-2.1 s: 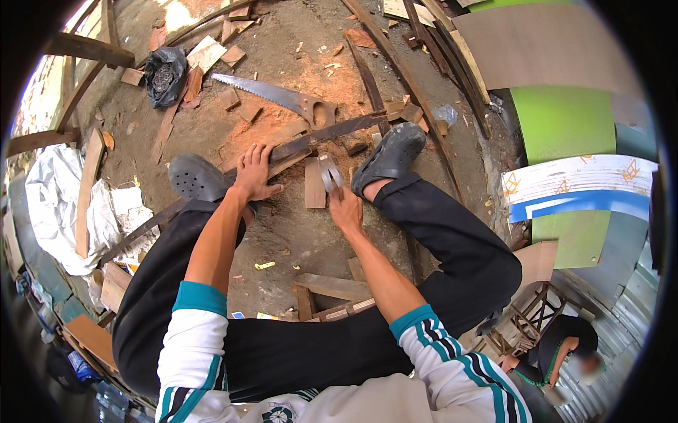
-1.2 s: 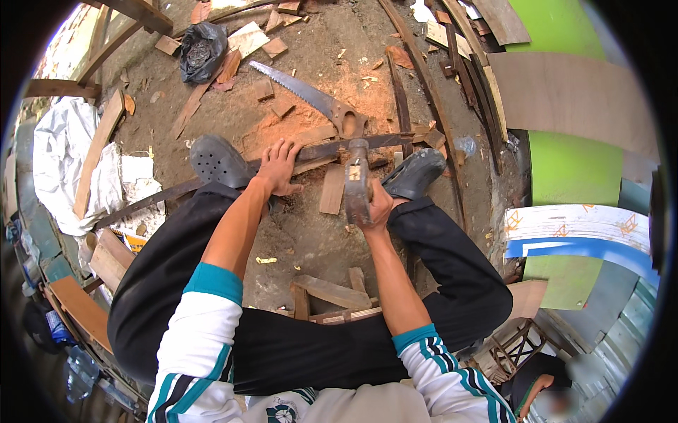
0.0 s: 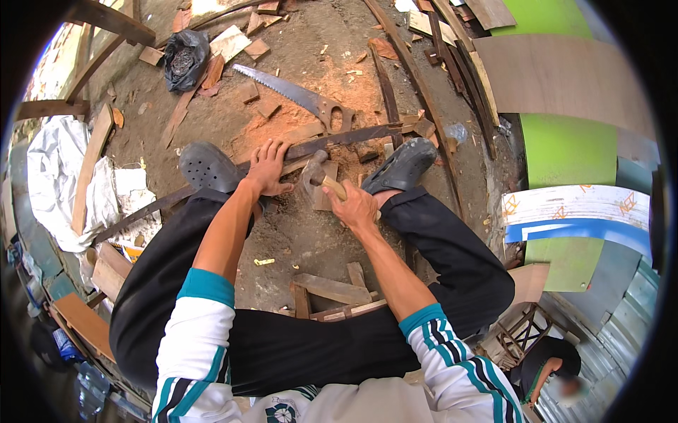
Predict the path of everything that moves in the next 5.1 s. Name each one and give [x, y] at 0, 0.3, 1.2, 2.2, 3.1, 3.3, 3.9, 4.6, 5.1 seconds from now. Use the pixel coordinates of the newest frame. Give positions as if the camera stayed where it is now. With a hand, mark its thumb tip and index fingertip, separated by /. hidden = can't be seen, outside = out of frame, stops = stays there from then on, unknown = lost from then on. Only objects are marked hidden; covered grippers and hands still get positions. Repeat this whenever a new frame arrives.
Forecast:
claw hammer with wooden handle: [329, 184] [350, 174] [361, 162] [454, 186] [372, 205] [370, 204] [385, 199] [381, 190] [397, 191]
long dark wooden strip: [270, 157] [270, 158] [267, 161] [270, 150] [285, 145] [289, 144] [285, 141] [289, 134] [256, 121]
left hand: [290, 188]/[287, 143] [290, 189]/[287, 144] [293, 188]/[291, 142] [265, 154]/[260, 145] [268, 140]/[255, 151] [268, 142]/[256, 153] [269, 143]/[251, 152] [302, 142]/[266, 137] [277, 128]/[252, 123]
right hand: [326, 189]/[345, 193] [347, 179]/[357, 183] [357, 166]/[356, 189] [439, 206]/[436, 211] [376, 218]/[374, 235] [375, 217]/[371, 231] [390, 214]/[379, 225] [367, 206]/[367, 225] [382, 210]/[385, 212]

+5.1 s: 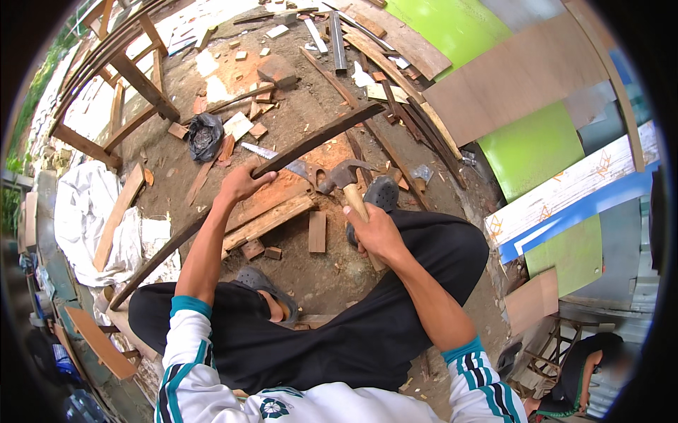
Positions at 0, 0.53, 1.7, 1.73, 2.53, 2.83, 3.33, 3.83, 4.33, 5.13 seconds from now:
claw hammer with wooden handle: [355, 199] [330, 234] [340, 237] [344, 230] [449, 175] [449, 174] [449, 176] [449, 176] [449, 174] [442, 179]
long dark wooden strip: [261, 171] [274, 184] [275, 144] [277, 144] [332, 193] stops
left hand: [274, 173]/[258, 175] [298, 198]/[293, 190] [308, 146]/[287, 143] [309, 146]/[288, 146] [344, 201]/[331, 178] [346, 202]/[327, 182] [356, 210]/[332, 187] [353, 205]/[329, 186] stops
right hand: [344, 210]/[353, 219] [330, 251]/[347, 243] [343, 255]/[358, 247] [344, 246]/[360, 241] [430, 162]/[427, 170] [423, 164]/[425, 168] [426, 167]/[427, 172] [425, 167]/[426, 172] [426, 165]/[426, 173] [417, 174]/[421, 177]

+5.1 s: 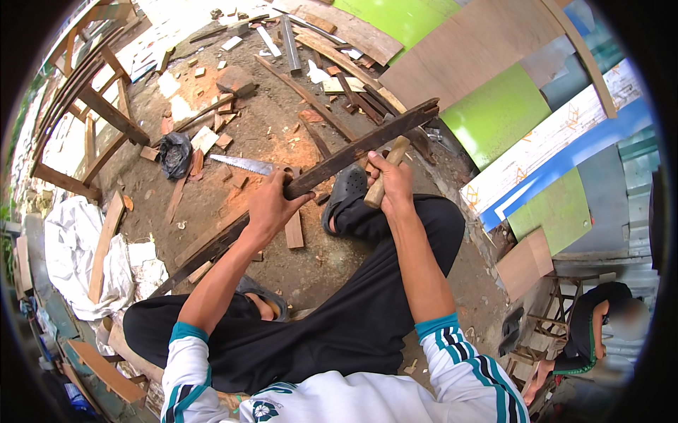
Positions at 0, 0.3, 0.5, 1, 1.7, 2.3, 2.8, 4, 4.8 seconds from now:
claw hammer with wooden handle: [397, 153] [398, 150] [397, 151] [367, 139] [343, 136] [356, 147] [363, 132] [343, 154] [306, 238]
long dark wooden strip: [297, 186] [288, 179] [281, 169] [233, 211] [199, 227] [210, 233] [207, 234] [224, 219] [209, 222]
left hand: [313, 197]/[286, 183] [305, 187]/[281, 172] [297, 177]/[274, 164] [294, 180]/[271, 159] [217, 235]/[192, 229] [228, 236]/[214, 238] [175, 263]/[187, 256] [179, 229]/[201, 234] [180, 225]/[191, 221]
right hand: [371, 153]/[376, 156] [375, 151]/[378, 154] [378, 148]/[375, 158] [347, 127]/[346, 134] [331, 103]/[336, 108] [357, 114]/[342, 122] [375, 115]/[351, 110] [333, 146]/[336, 157] [322, 243]/[313, 230]

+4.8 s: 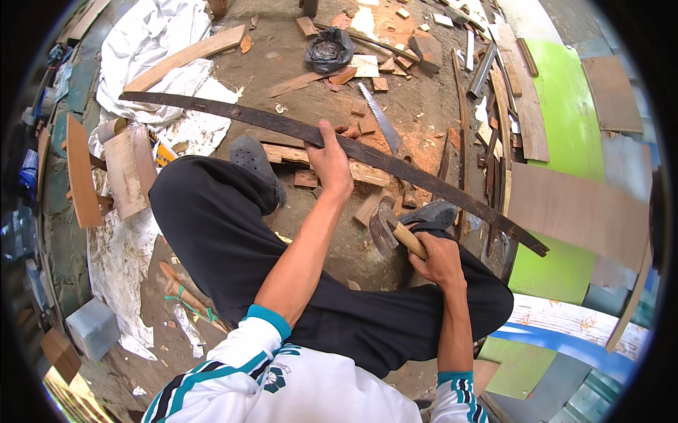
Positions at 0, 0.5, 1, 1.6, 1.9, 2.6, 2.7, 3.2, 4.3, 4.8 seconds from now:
claw hammer with wooden handle: [405, 237] [441, 214] [451, 191] [485, 181] [509, 188] [480, 233] [475, 235] [457, 238] [416, 192] [413, 185]
long dark wooden strip: [344, 145] [309, 127] [310, 25] outside outside [346, 150] [347, 159] [372, 179] [354, 173] [355, 174]
left hand: [320, 121]/[322, 125] [311, 113]/[315, 116] outside/[306, 12] unknown
right hand: [413, 252]/[417, 238] [443, 222]/[454, 217] [453, 203]/[468, 193] [473, 192]/[480, 197] [495, 195]/[498, 198] [468, 238]/[472, 242] [463, 239]/[467, 243] [448, 241]/[448, 247] [404, 193]/[407, 200] [405, 189]/[406, 195]

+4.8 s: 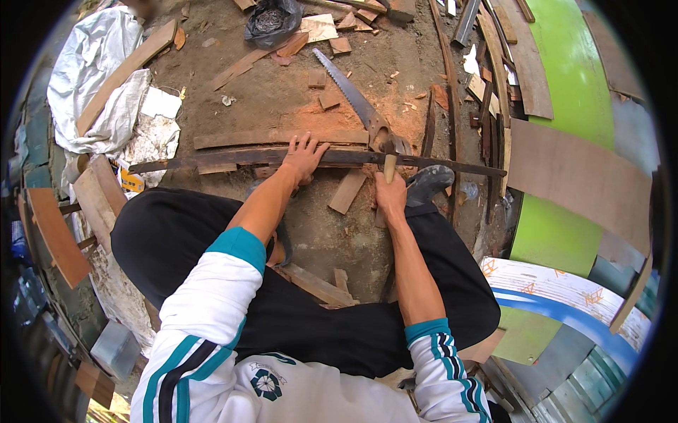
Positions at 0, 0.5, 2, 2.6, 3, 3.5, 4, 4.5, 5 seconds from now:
claw hammer with wooden handle: [390, 165] [382, 174] [379, 190] [379, 176] [429, 207] [395, 227] [397, 233] [407, 220] [415, 177]
long dark wooden strip: [323, 157] [323, 156] [332, 156] [331, 156] [342, 147] [354, 136] [380, 145] [369, 137] [360, 127]
left hand: [309, 179]/[326, 144] [311, 179]/[328, 143] [309, 180]/[322, 144] [315, 180]/[322, 143] [324, 155]/[313, 136] [328, 133]/[310, 138] [342, 138]/[317, 154] [328, 141]/[309, 147] [336, 137]/[314, 128]
right hand: [380, 171]/[383, 176] [369, 180]/[374, 187] [365, 190]/[369, 195] [367, 184]/[370, 192] [414, 215]/[418, 228] [381, 237]/[386, 250] [382, 255]/[383, 258] [391, 237]/[390, 248] [400, 181]/[396, 192]

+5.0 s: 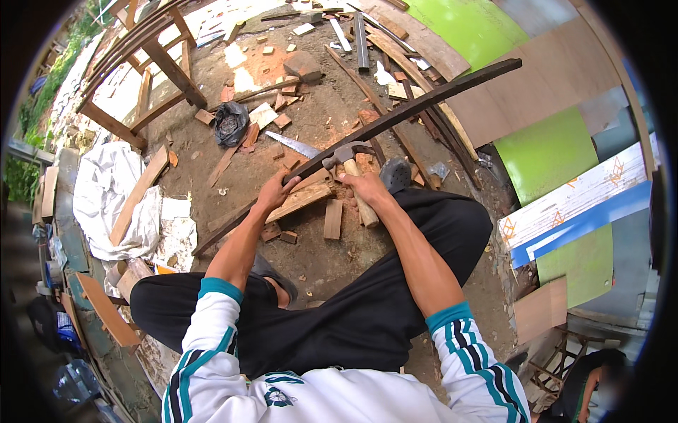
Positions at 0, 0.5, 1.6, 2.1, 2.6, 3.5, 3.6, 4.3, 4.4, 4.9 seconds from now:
claw hammer with wooden handle: [352, 170] [362, 186] [346, 216] [350, 213] [345, 217] [340, 225] [340, 225] [343, 223] [344, 223] [351, 227]
long dark wooden strip: [314, 165] [330, 184] [332, 188] [348, 186] [341, 191] [331, 202] [328, 206] [299, 205] [301, 204] [288, 209]
left hand: [298, 178]/[285, 182] [314, 195]/[299, 193] [328, 174]/[328, 185] [342, 172]/[340, 180] [337, 183]/[337, 189] [318, 212]/[312, 197] [317, 214]/[312, 199] [281, 217]/[266, 206] [277, 221]/[263, 211] [273, 225]/[261, 221]
right hand: [341, 178]/[347, 188] [350, 193]/[354, 197] [357, 235]/[360, 230] [355, 230]/[356, 232] [349, 235]/[350, 237] [348, 244]/[348, 242] [350, 244]/[350, 242] [357, 241]/[360, 242] [356, 240]/[360, 241] [361, 242]/[365, 243]

